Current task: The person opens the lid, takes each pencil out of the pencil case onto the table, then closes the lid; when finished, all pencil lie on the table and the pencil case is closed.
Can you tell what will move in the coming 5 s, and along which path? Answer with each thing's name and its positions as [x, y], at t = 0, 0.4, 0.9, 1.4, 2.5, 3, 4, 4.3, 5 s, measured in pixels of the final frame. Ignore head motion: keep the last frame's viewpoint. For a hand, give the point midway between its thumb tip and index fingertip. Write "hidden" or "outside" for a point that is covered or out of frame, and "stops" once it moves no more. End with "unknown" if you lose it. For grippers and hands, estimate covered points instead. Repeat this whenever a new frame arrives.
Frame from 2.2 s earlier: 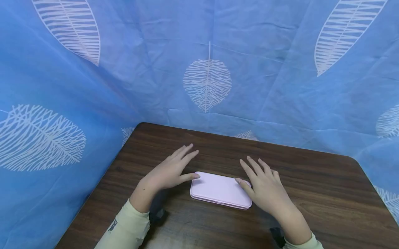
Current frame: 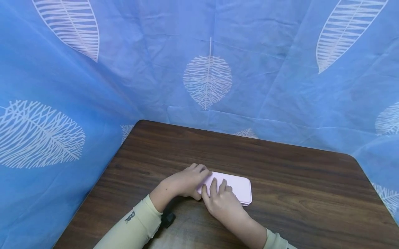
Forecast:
pink pencil case lid: [222, 187] [222, 187] [224, 180] [222, 176] [223, 162] [225, 159] [225, 162] stops
left hand: [210, 184] [210, 185] [212, 184] [209, 178] [205, 169] [207, 172] [207, 175] [207, 175] unknown
right hand: [213, 189] [211, 189] [218, 186] [222, 180] [227, 158] [226, 154] [222, 154] [222, 155] [229, 167]

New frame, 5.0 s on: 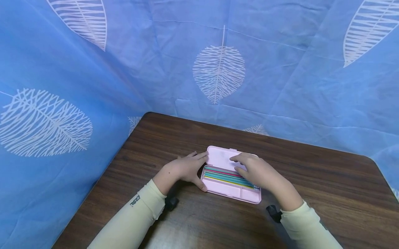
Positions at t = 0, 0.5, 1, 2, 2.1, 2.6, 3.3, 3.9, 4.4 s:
right hand: [237, 165] [233, 174] [234, 177] [233, 176] [232, 176] [232, 177] [232, 176] [232, 176] [241, 174]

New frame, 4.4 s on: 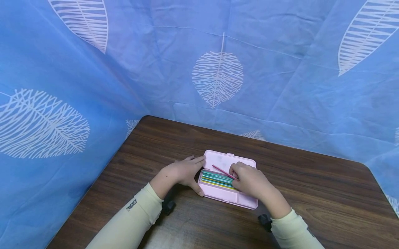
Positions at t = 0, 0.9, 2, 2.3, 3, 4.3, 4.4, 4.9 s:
red pencil: [236, 179] [272, 181] [279, 186] stops
right hand: [238, 179] [274, 175] [283, 180] [274, 177] [234, 182] stops

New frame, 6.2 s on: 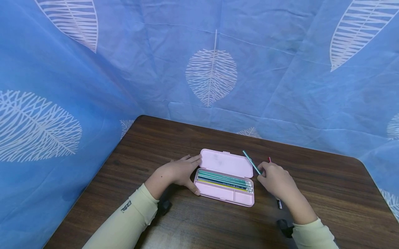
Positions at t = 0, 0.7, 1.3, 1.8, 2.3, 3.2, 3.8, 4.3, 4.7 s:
green pencil: [260, 174] [278, 175] [276, 177] stops
right hand: [263, 174] [284, 170] [281, 172] [281, 172] [263, 171] [229, 186] stops

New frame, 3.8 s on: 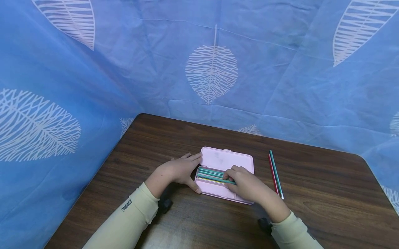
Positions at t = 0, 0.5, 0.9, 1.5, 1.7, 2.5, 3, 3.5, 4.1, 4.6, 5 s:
green pencil: [226, 181] [225, 181] [225, 180] [225, 181] [229, 177] [250, 171] [269, 172] [280, 178] stops
right hand: [229, 184] [229, 185] [228, 184] [229, 183] [232, 178] [254, 171] [273, 172] [285, 174] [286, 175] [271, 174] [254, 175]

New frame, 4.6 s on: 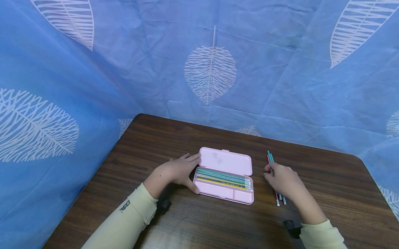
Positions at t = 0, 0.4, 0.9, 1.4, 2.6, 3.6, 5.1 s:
yellow pencil: [223, 185] [223, 185] [223, 185] [222, 184] [223, 184] [224, 183] [261, 176]
right hand: [270, 174] [253, 175] [235, 181] [229, 187] [229, 188] [228, 187] [263, 177]

